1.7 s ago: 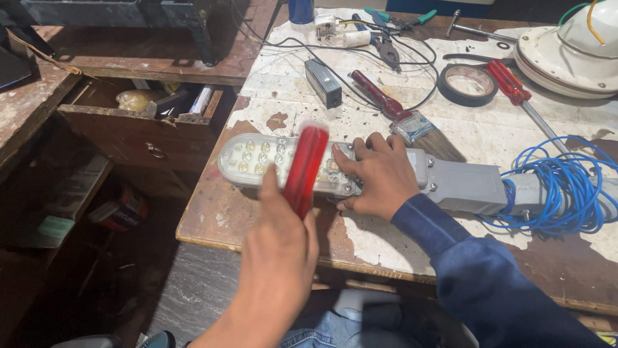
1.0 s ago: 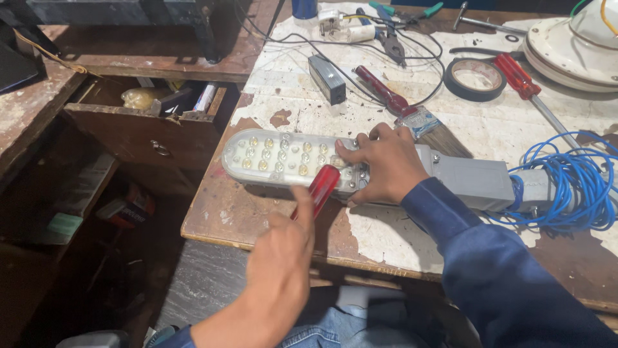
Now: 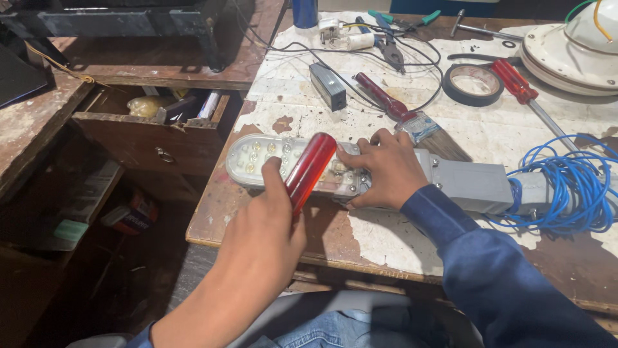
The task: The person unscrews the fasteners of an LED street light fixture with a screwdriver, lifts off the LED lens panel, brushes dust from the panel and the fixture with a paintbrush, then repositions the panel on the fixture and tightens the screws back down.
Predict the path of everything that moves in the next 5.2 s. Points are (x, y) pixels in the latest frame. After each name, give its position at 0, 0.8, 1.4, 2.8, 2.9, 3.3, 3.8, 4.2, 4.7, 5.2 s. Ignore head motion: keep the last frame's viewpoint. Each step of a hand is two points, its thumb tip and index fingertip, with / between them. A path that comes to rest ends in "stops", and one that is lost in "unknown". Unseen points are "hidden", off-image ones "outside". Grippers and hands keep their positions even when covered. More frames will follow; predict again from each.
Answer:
large red-handled screwdriver: (300, 186) (315, 67) (316, 78) (358, 69) (357, 67) (361, 98) (345, 95) (357, 97) (368, 101) (380, 105)
left hand: (300, 218)/(271, 163) (354, 45)/(331, 30) (346, 61)/(331, 48) (400, 59)/outside (394, 50)/(361, 8) (404, 34)/(378, 12) outside (384, 15)/(388, 3) (400, 37)/(403, 18) (414, 37)/(407, 19)
right hand: (355, 210)/(339, 156) (356, 210)/(347, 165) (355, 207)/(355, 121) (358, 204)/(355, 177) (359, 204)/(356, 176) (358, 203)/(357, 176) (356, 203)/(350, 160) (368, 184)/(343, 155) (330, 160)/(325, 134) (332, 164)/(304, 157)

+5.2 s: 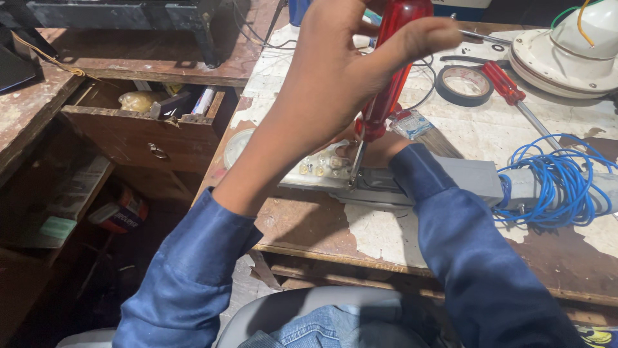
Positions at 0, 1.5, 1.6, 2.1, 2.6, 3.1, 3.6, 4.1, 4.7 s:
large red-handled screwdriver: (384, 97) (351, 105) (355, 107) (368, 93) (340, 119) (340, 135) (332, 137) (299, 68) (278, 20)
left hand: (419, 32)/(412, 15) (383, 131)/(330, 91) (386, 135)/(338, 96) (384, 118)/(339, 73) (329, 151)/(318, 109) (314, 160)/(311, 124) (291, 159)/(299, 109) (299, 82)/(268, 49) (312, 35)/(271, 9)
right hand: (331, 158)/(303, 151) (333, 131)/(326, 133) (331, 132)/(325, 135) (353, 91)/(360, 88) (413, 82)/(429, 82) (404, 83)/(421, 83) (393, 72)/(400, 71) (358, 90)/(363, 88) (364, 93)/(351, 92)

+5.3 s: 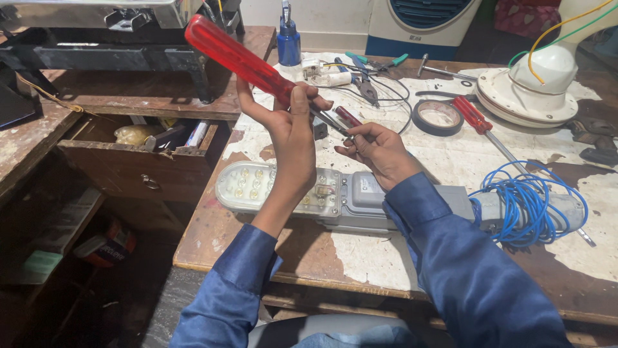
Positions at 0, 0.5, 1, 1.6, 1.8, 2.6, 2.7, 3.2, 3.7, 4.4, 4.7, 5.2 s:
large red-handled screwdriver: (267, 79) (270, 79) (266, 87) (300, 94) (309, 96) (303, 88) (303, 90) (306, 95) (339, 96) (356, 36) (356, 110) (359, 31)
small metal screw: (351, 139) (351, 139) (342, 148) hidden hidden (336, 165) (335, 166) (334, 167) (337, 174) stops
left hand: (301, 90)/(248, 71) (302, 94)/(249, 73) (298, 101)/(248, 77) (322, 113)/(266, 80) (326, 112)/(269, 80) (328, 113)/(278, 81) (329, 114)/(281, 82) (327, 120)/(291, 90) (351, 126)/(327, 83) (382, 7)/(368, 19) outside/(414, 7) outside/(374, 11)
right hand: (345, 127)/(338, 122) (346, 130)/(341, 125) (334, 147)/(331, 138) (329, 170)/(325, 154) (332, 170)/(328, 155) (335, 172)/(335, 159) (335, 173)/(334, 161) (334, 174)/(333, 162) (337, 155)/(335, 148) (326, 155)/(332, 139) (335, 147)/(331, 133) (334, 149)/(338, 133)

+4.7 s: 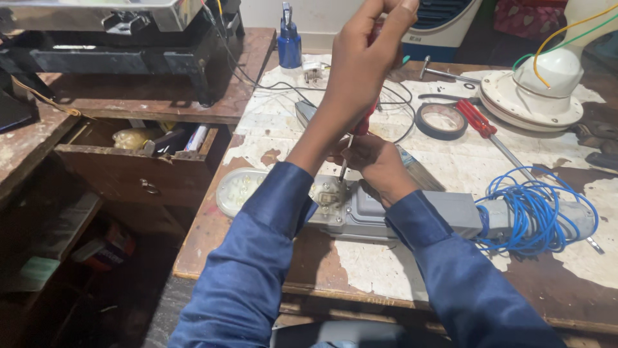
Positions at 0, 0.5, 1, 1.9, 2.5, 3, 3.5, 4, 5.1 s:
large red-handled screwdriver: (365, 118) (369, 37) (374, 41) (364, 100) (362, 116) (366, 109) (370, 103) (398, 35) (342, 43)
red-handled paintbrush: (406, 159) (406, 159) (406, 159) (406, 159) (382, 138) (386, 147) (384, 150) (392, 148) (435, 129)
left hand: outside/(427, 12) (409, 1)/(384, 16) (379, 11)/(368, 4) (383, 15)/(398, 34) (412, 22)/(405, 24) (359, 0)/(351, 10) (430, 25)/(417, 46) (405, 11)/(396, 24) (348, 1)/(343, 18)
right hand: (340, 154)/(336, 139) (339, 155)/(343, 139) (337, 144)/(337, 123) (366, 163)/(365, 164) (369, 170)/(369, 152) (372, 184)/(412, 135) (388, 183)/(411, 156) (386, 161)/(403, 153) (427, 133)/(438, 132)

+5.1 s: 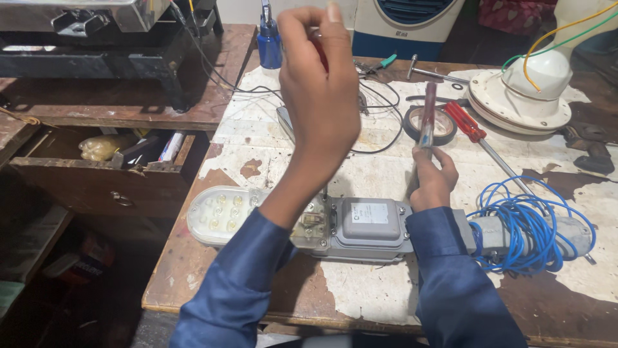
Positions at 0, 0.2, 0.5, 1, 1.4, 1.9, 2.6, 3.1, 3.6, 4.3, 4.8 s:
large red-handled screwdriver: (320, 53) (323, 52) (338, 106) (341, 110) (334, 52) (365, 44) (336, 63) (332, 82) (326, 99) (320, 72) (366, 68)
red-handled paintbrush: (426, 140) (419, 147) (401, 148) (392, 151) (397, 157) stops
left hand: (325, 5)/(321, 24) (340, 24)/(326, 31) (371, 15)/(349, 33) (380, 21)/(359, 31) (374, 6)/(359, 20) outside/(374, 51) (379, 6)/(362, 53) (351, 8)/(339, 48) (333, 12)/(326, 50) (343, 29)/(325, 41) (371, 50)/(355, 36)
right hand: (417, 143)/(429, 141) (408, 153)/(422, 150) (387, 167)/(409, 155) (388, 183)/(406, 160) (349, 178)/(346, 151) (357, 147)/(351, 145) (328, 120)/(331, 106) (324, 123)/(330, 114) (336, 122)/(331, 117) (354, 138)/(354, 133) (337, 125)/(337, 104)

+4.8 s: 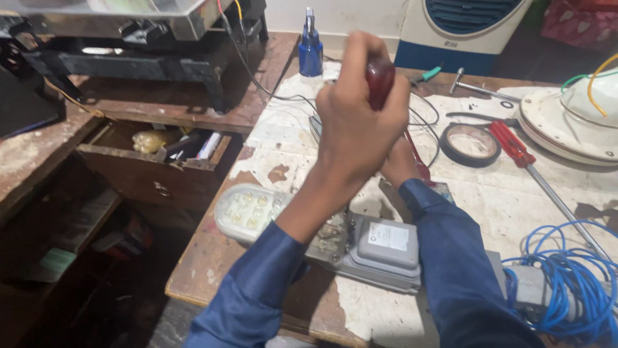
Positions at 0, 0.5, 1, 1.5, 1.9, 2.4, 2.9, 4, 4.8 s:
large red-handled screwdriver: (378, 89) (315, 128) (179, 135) (200, 120) (194, 213) (198, 237) (196, 243) (169, 233) (161, 215)
left hand: (385, 71)/(366, 56) (340, 90)/(314, 72) (221, 86)/(188, 78) (219, 138)/(196, 118) (239, 194)/(221, 188) (242, 192)/(228, 191) (238, 193)/(226, 191) (201, 169)/(181, 162) (174, 166)/(154, 159)
right hand: (357, 141)/(359, 119) (366, 143)/(362, 141) (400, 142)/(400, 140) (317, 191)/(319, 189) (333, 189)/(328, 183) (302, 179)/(304, 177) (300, 171)/(305, 171) (221, 193)/(219, 192) (235, 192)/(233, 190)

